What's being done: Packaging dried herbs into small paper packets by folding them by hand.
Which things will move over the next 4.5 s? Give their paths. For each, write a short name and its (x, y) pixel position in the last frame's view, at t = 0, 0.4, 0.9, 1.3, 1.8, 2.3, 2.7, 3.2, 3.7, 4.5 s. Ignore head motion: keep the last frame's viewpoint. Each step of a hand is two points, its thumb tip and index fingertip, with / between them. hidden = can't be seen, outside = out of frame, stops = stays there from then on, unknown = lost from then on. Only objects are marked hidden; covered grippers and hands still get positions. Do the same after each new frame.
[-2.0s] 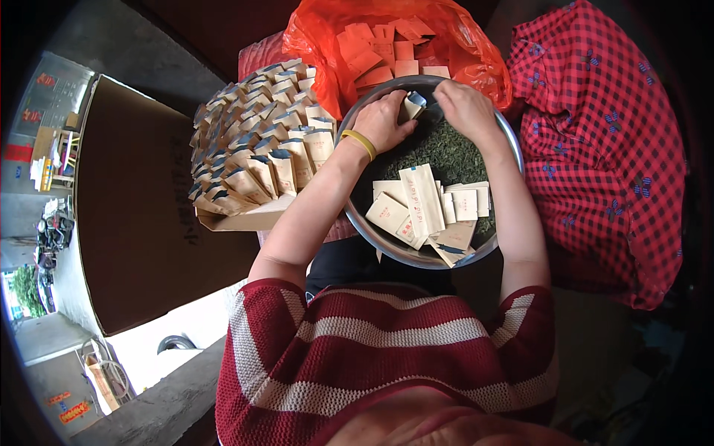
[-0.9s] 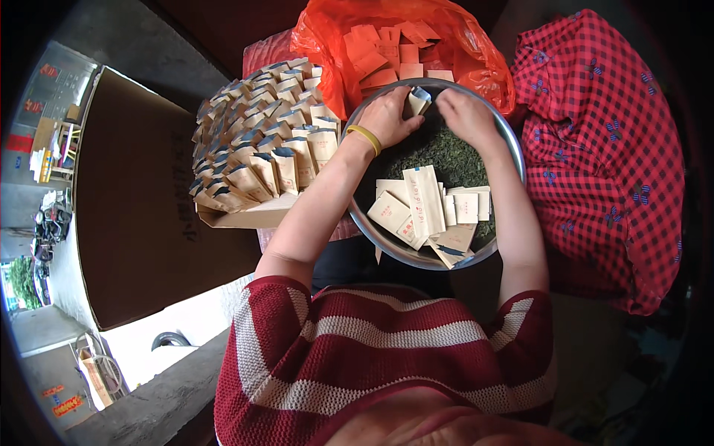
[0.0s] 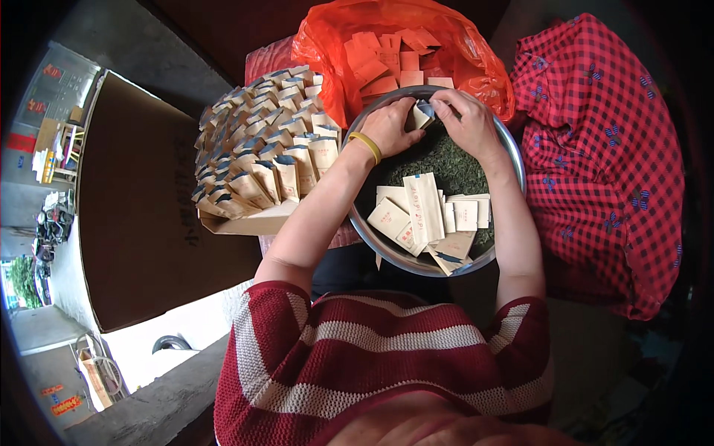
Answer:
small clear plastic scoop: (431, 108) (431, 107) hidden hidden hidden hidden (425, 136) stops
left hand: (422, 134)/(413, 102) (422, 134)/(412, 102) (427, 130)/(414, 87) (432, 140)/(429, 119) (433, 131)/(424, 119) (438, 129)/(427, 119) (424, 101)/(420, 105) (423, 109)/(416, 103) (421, 103)/(415, 107) (419, 99)/(409, 101)
right hand: (437, 103)/(440, 100) (446, 96)/(448, 94) (438, 114)/(440, 105) (445, 116)/(438, 104) (450, 122)/(437, 108) (439, 136)/(427, 121) (442, 106)/(437, 87) (433, 113)/(430, 102) (435, 107)/(434, 102) (425, 118)/(419, 105)

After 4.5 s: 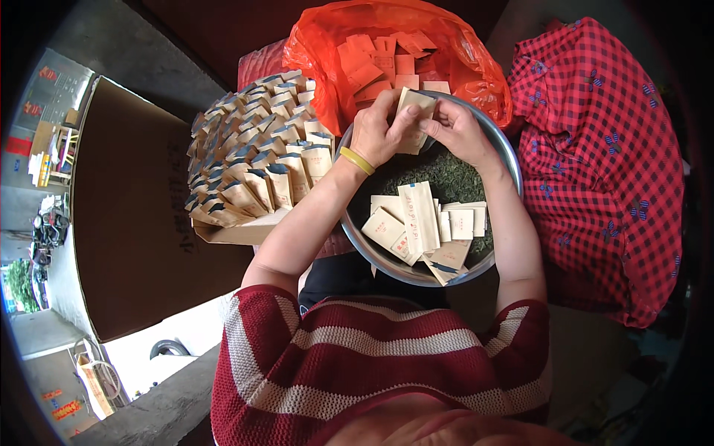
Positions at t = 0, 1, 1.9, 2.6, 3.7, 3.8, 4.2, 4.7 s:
small kraft paper packet: (413, 120) (422, 122) (306, 179) stops
small kraft paper packet: (419, 216) (419, 216) (419, 216) (420, 215) (408, 124) (406, 122) (402, 122) (420, 138)
left hand: (415, 105)/(405, 107) (421, 112)/(415, 108) (221, 257)/(206, 224) (272, 386)/(262, 373) (392, 133)/(396, 113) (394, 132)/(397, 108) (397, 133)/(396, 112) (413, 155)/(408, 121)
right hand: (421, 124)/(415, 110) (431, 114)/(429, 107) (322, 163)/(324, 156) (422, 170)/(421, 160) (438, 94)/(426, 112) (436, 94)/(424, 122) (419, 115)/(403, 125) (426, 130)/(417, 132)

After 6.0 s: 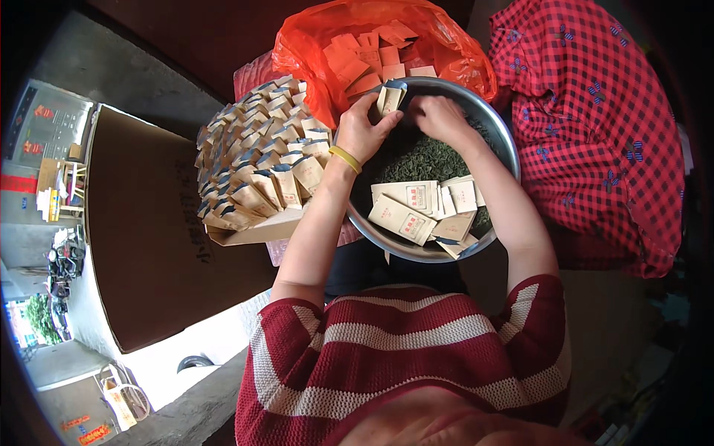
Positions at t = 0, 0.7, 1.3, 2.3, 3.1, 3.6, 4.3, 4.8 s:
small kraft paper packet: (390, 99) (402, 110) (394, 109) (388, 120) (386, 124) (390, 116) stops
small clear plastic scoop: hidden (448, 95) (424, 87) hidden hidden (419, 113) (410, 106) (411, 102)
left hand: (398, 114)/(381, 97) (405, 130)/(385, 102) (399, 127)/(379, 102) (399, 131)/(384, 103) (398, 132)/(388, 108) (398, 127)/(384, 100) (401, 133)/(387, 100) (405, 135)/(388, 101)
right hand: (417, 112)/(416, 109) (450, 58)/(446, 73) (436, 68)/(439, 72) (398, 102)/(403, 99) (389, 115)/(399, 112) (422, 90)/(427, 92) (421, 82)/(421, 84) (431, 71)/(428, 82)

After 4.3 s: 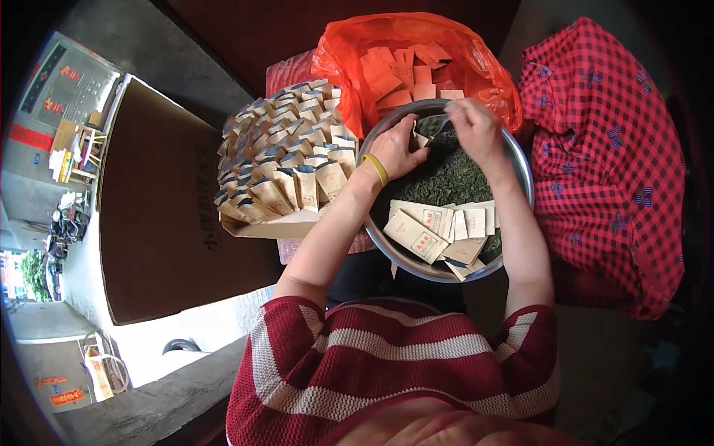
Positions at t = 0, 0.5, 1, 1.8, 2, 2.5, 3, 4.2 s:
small kraft paper packet: (418, 137) (419, 139) (418, 128) (429, 122) (424, 126) (439, 142) (428, 126) (427, 131)
small clear plastic scoop: (437, 127) (438, 123) (436, 142) stops
left hand: (424, 151)/(415, 117) (428, 154)/(416, 119) (433, 142)/(412, 113) (423, 127)/(416, 114) (421, 126)/(413, 113) (399, 108)/(394, 97) (433, 137)/(424, 120) (429, 140)/(423, 134)
right hand: (451, 105)/(450, 107) (462, 95)/(457, 106) (442, 142)/(439, 114) (432, 134)/(433, 111) (429, 144)/(426, 125) (456, 147)/(454, 136) (438, 140)/(429, 123) (442, 130)/(442, 121)

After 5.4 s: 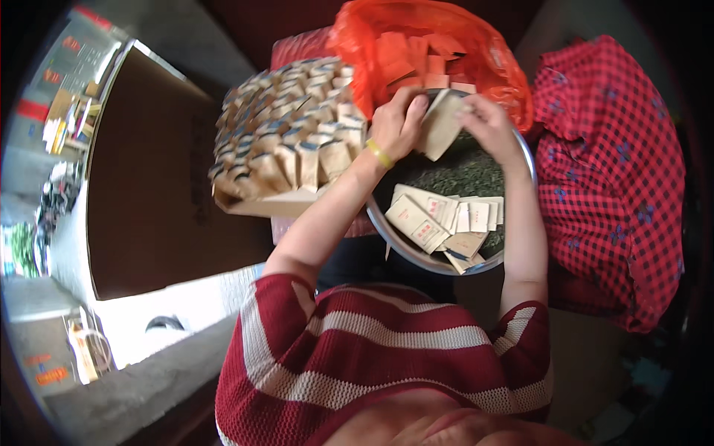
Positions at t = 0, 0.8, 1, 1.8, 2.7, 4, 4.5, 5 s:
small kraft paper packet: (442, 125) (329, 162) (329, 164) (330, 170) stops
small kraft paper packet: (427, 204) (427, 204) (427, 204) (458, 193) (457, 118) (452, 99) stops
left hand: (427, 98)/(426, 95) (299, 100)/(301, 91) (352, 122)/(354, 113) (464, 169)/(465, 169) (461, 145)/(447, 104) (457, 118)/(439, 90) (453, 110)/(434, 85) (452, 114)/(435, 90)
right hand: (462, 116)/(459, 110) (357, 140)/(352, 131) (415, 117)/(412, 109) (459, 143)/(454, 135) (461, 106)/(465, 112) (474, 116)/(470, 115) (468, 131)/(468, 120) (461, 125)/(461, 129)

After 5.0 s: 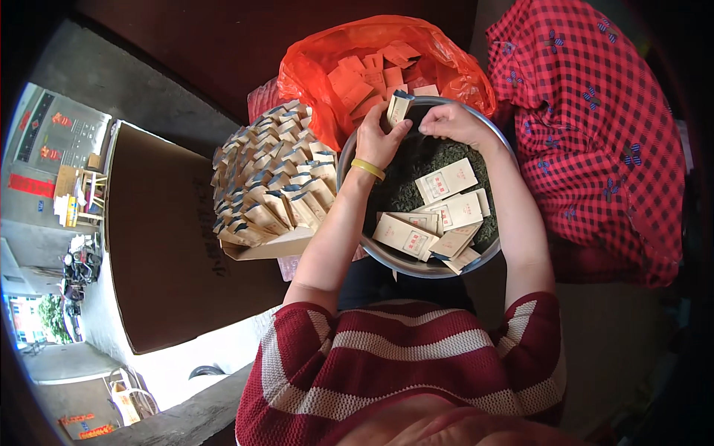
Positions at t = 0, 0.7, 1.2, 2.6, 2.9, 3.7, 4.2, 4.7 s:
small kraft paper packet: (398, 108) (410, 128) (399, 116) (400, 119) (401, 120) (412, 129) (396, 119) (413, 120)
small clear plastic scoop: hidden hidden hidden hidden hidden (417, 121) (420, 148) hidden
left hand: (409, 122)/(388, 104) (416, 148)/(400, 122) (410, 131)/(390, 113) (410, 133)/(392, 114) (409, 136)/(392, 114) (414, 142)/(404, 115) (400, 128)/(394, 112) (423, 135)/(398, 97)
right hand: (422, 129)/(424, 133) (418, 107)/(423, 104) (418, 134)/(424, 137) (414, 148)/(421, 148) (423, 129)/(425, 139) (426, 104)/(429, 104) (427, 122)/(430, 125) (417, 120)/(418, 108)

